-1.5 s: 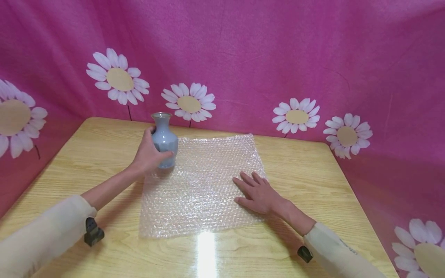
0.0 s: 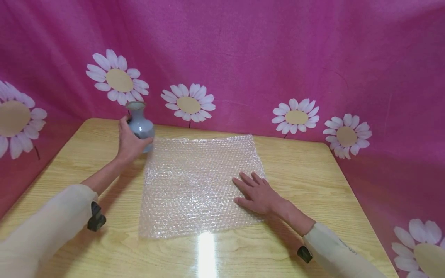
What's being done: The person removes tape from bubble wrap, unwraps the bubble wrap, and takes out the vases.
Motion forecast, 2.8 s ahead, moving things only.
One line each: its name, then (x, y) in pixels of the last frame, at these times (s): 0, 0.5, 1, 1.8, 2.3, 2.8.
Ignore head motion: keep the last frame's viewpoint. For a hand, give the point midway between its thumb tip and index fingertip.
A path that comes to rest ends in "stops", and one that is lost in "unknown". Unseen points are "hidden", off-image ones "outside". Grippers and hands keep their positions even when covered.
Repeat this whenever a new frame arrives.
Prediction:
blue-gray ceramic vase: (140, 128) (137, 130) (135, 131) (132, 133) stops
left hand: (148, 127) (145, 128) (144, 130) (140, 131) stops

